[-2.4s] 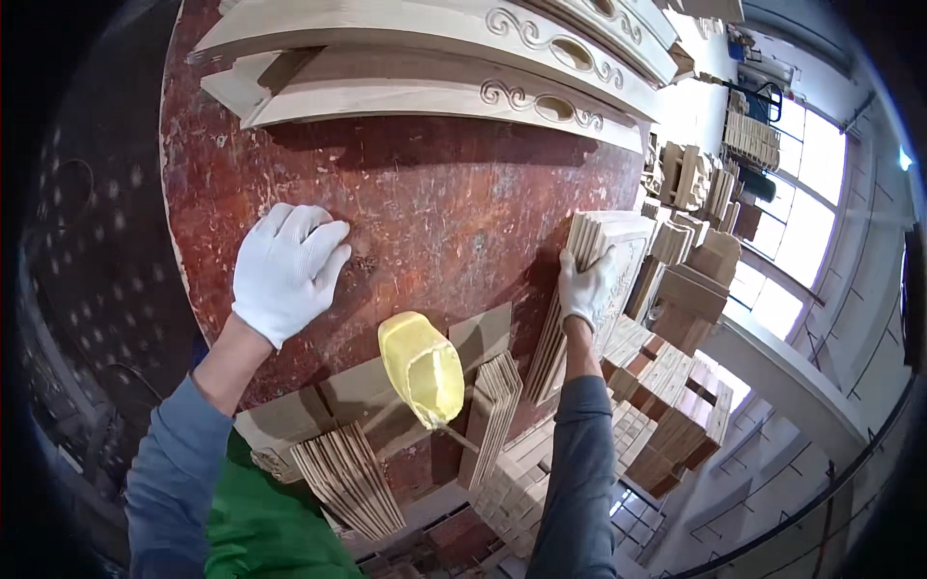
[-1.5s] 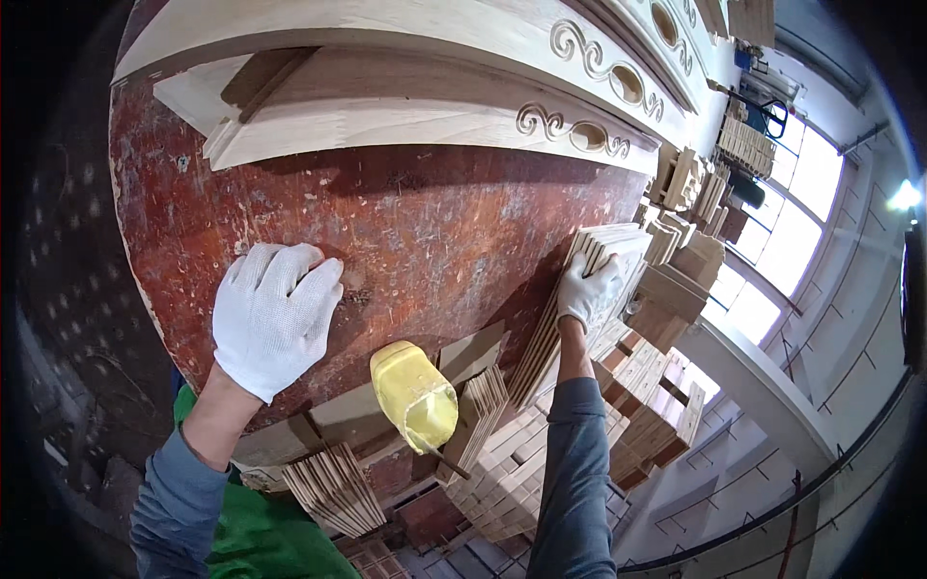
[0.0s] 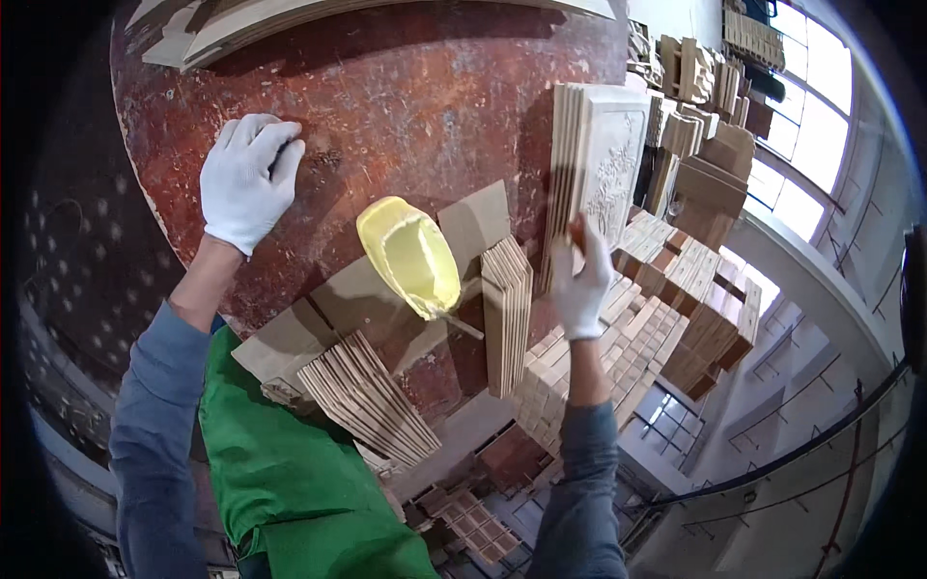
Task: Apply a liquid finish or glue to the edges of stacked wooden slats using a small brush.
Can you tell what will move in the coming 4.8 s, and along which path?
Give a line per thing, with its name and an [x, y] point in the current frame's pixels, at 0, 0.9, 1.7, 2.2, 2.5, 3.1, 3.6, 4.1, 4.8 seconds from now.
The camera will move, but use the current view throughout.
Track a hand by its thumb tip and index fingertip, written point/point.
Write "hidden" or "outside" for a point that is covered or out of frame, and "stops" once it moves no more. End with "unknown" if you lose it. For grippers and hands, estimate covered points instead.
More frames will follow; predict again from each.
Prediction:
small bundle of grooved wooden slats: [507, 311] [485, 296] [483, 295] [485, 296] [487, 299] [491, 303] [491, 297] [492, 286] [493, 281]
left hand: [291, 148]/[289, 129] [155, 397]/[148, 388] [155, 396]/[148, 388] [151, 387]/[147, 380] [150, 383]/[145, 377] [163, 387]/[156, 381] [174, 385]/[166, 378] [188, 384]/[179, 376] [194, 382]/[185, 376]
right hand: [559, 245]/[580, 214] [460, 330]/[501, 325] [456, 320]/[496, 315] [467, 317]/[496, 317] [475, 318]/[493, 319] [474, 320]/[496, 318] [476, 318]/[503, 313] [475, 320]/[525, 299] [480, 313]/[522, 292]

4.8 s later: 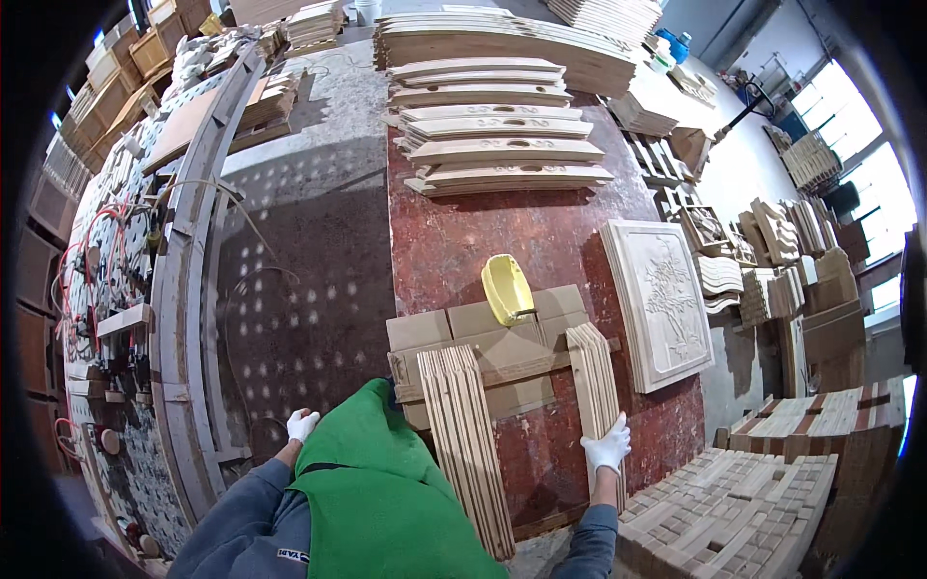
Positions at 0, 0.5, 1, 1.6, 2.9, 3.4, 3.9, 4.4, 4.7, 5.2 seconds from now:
small bundle of grooved wooden slats: [598, 405] [597, 407] [597, 406] [598, 407] [597, 414] [597, 414] [600, 423] stops
left hand: [315, 419]/[310, 416] [315, 415]/[309, 412] [317, 413]/[311, 410] [311, 409]/[305, 405] [306, 393]/[302, 389] [304, 374]/[302, 370] [285, 407]/[285, 406] [281, 390]/[282, 394] [283, 383]/[285, 387] [289, 404]/[289, 408]
right hand: [587, 440]/[626, 415] [586, 439]/[625, 415] [586, 439]/[624, 414] [588, 438]/[626, 413] [455, 458]/[501, 440] [453, 457]/[497, 440] [569, 452]/[601, 445] [578, 450]/[599, 443] stops

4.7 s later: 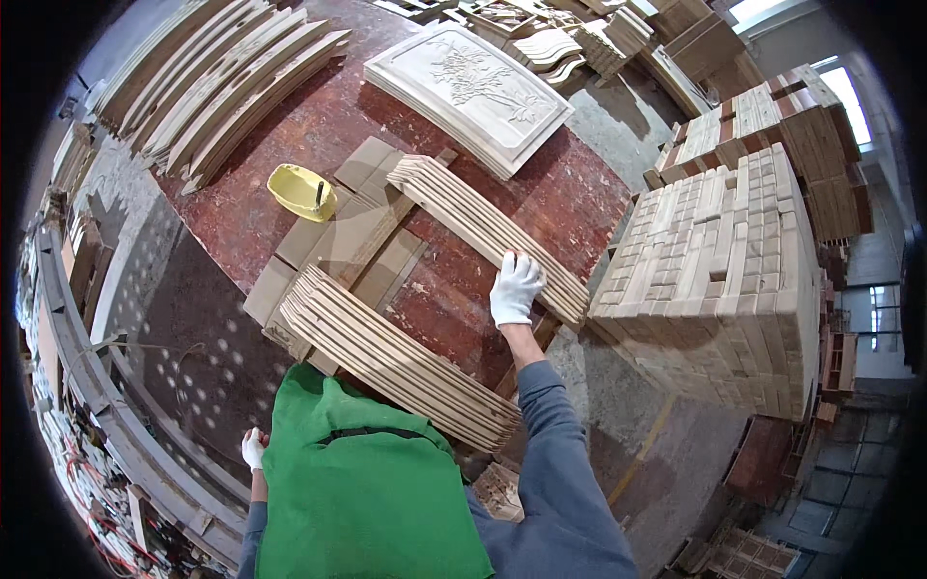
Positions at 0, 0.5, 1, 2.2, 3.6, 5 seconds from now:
small bundle of grooved wooden slats: [491, 234] [491, 233] [491, 231] [482, 241] [463, 259] [434, 288]
left hand: [252, 431]/[256, 433] [272, 442]/[275, 444] [274, 442]/[278, 444] [285, 448]/[288, 448] [291, 453]/[294, 452] [313, 356]/[316, 361]
right hand: [504, 269]/[510, 253] [505, 266]/[508, 253] [505, 270]/[514, 250] [501, 248]/[523, 220] [485, 290]/[495, 236] [464, 325]/[473, 267]

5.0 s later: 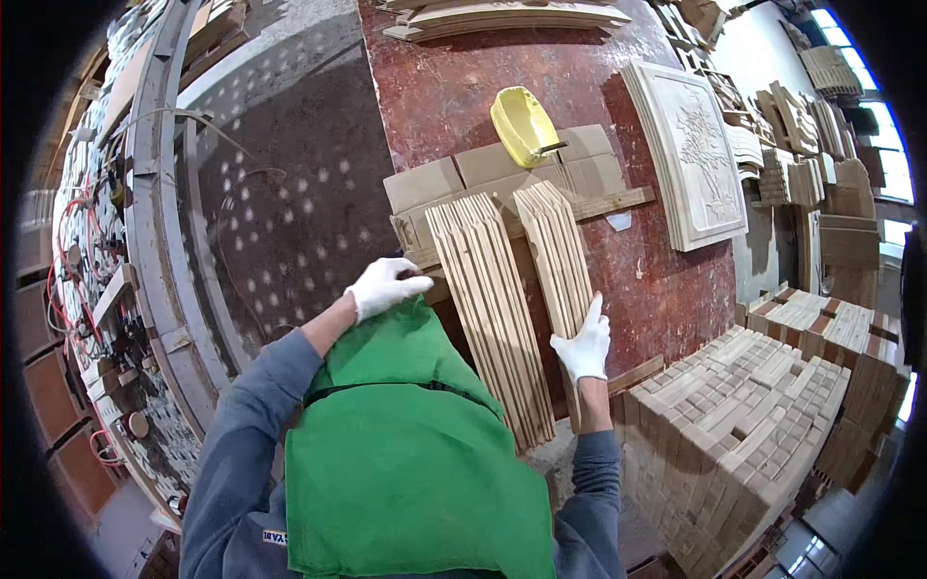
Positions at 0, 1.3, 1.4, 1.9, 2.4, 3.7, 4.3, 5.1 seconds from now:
left hand: [424, 274]/[418, 277] [462, 285]/[447, 276] stops
right hand: [561, 337]/[603, 296] [480, 320]/[497, 290] [483, 319]/[496, 290] [482, 317]/[489, 292] [481, 318]/[486, 294] [488, 315]/[506, 283] [537, 297]/[559, 280] [543, 296]/[558, 282]

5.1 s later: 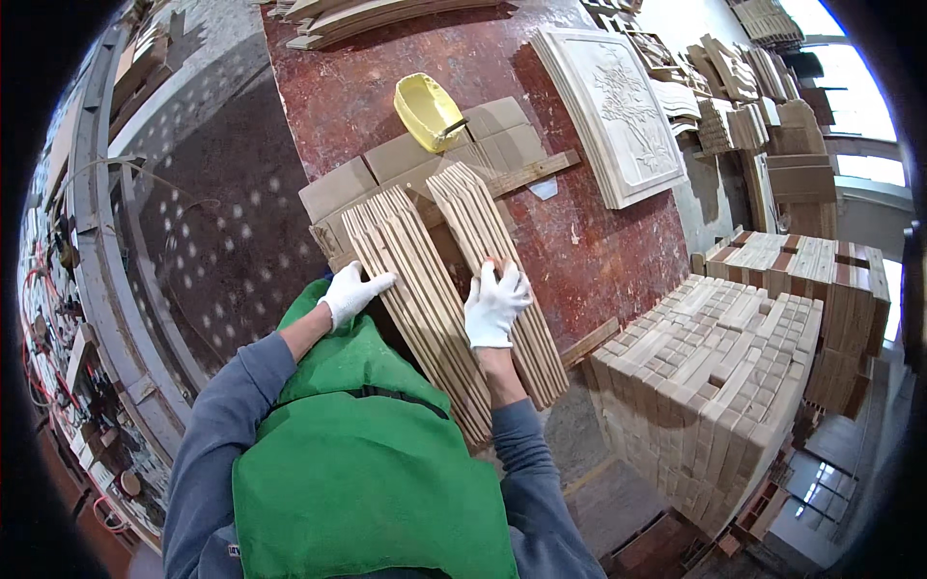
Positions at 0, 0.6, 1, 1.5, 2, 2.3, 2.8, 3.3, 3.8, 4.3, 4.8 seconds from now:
small bundle of grooved wooden slats: [501, 278] [492, 264] [467, 273] [480, 286] [481, 301] [478, 300] [477, 301] [481, 299] [483, 295] [503, 288] [505, 282]
left hand: [389, 280]/[374, 272] [391, 280]/[376, 273] [391, 283]/[375, 272] [372, 242]/[363, 247] [422, 217]/[436, 173] [422, 215]/[436, 173] [430, 205]/[440, 183] [427, 208]/[446, 180] [423, 210]/[449, 182] [447, 207]/[468, 174] [455, 210]/[465, 176]
right hand: [477, 278]/[489, 262] [504, 264]/[515, 252] [477, 273]/[482, 268] [552, 347]/[577, 337] unknown

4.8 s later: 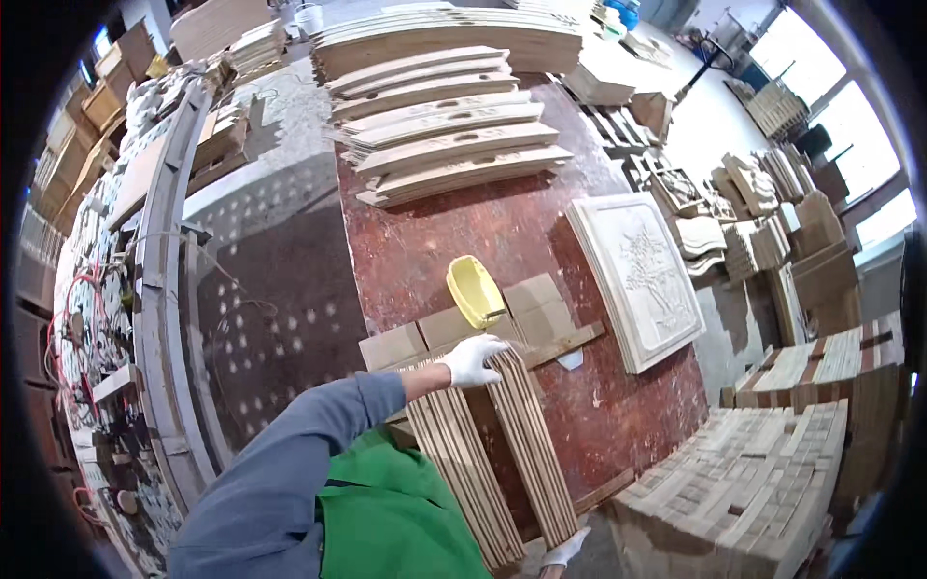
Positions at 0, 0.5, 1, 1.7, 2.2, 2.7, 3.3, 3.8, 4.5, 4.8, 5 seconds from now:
mitered wooden rail with round holes: [419, 64] [419, 64] [409, 65] [428, 129] [444, 122] [469, 156] [448, 147] [452, 154] [470, 147] stops
bunch of scroll-carved wooden rails: [466, 175] [466, 175] [466, 175] [466, 175] [466, 175] [466, 175] [466, 175] [466, 175] [560, 309] [584, 420] [552, 426]
left hand: [491, 377]/[503, 346] [353, 306]/[352, 294] [374, 93]/[377, 81] [337, 174]/[370, 157] [356, 168]/[388, 152] [452, 151]/[455, 140] [449, 149]/[457, 142] [452, 164]/[469, 137] [510, 404]/[543, 346] [469, 424]/[491, 390] [474, 393]/[480, 347]
right hand: [584, 524]/[574, 519] [585, 506]/[605, 512] [377, 282]/[402, 276] [422, 155]/[437, 121] [437, 126]/[447, 125] [449, 156]/[448, 164] [423, 154]/[434, 166] [378, 189]/[397, 200] [518, 447]/[547, 438] [578, 518]/[594, 508] [576, 516]/[588, 502]

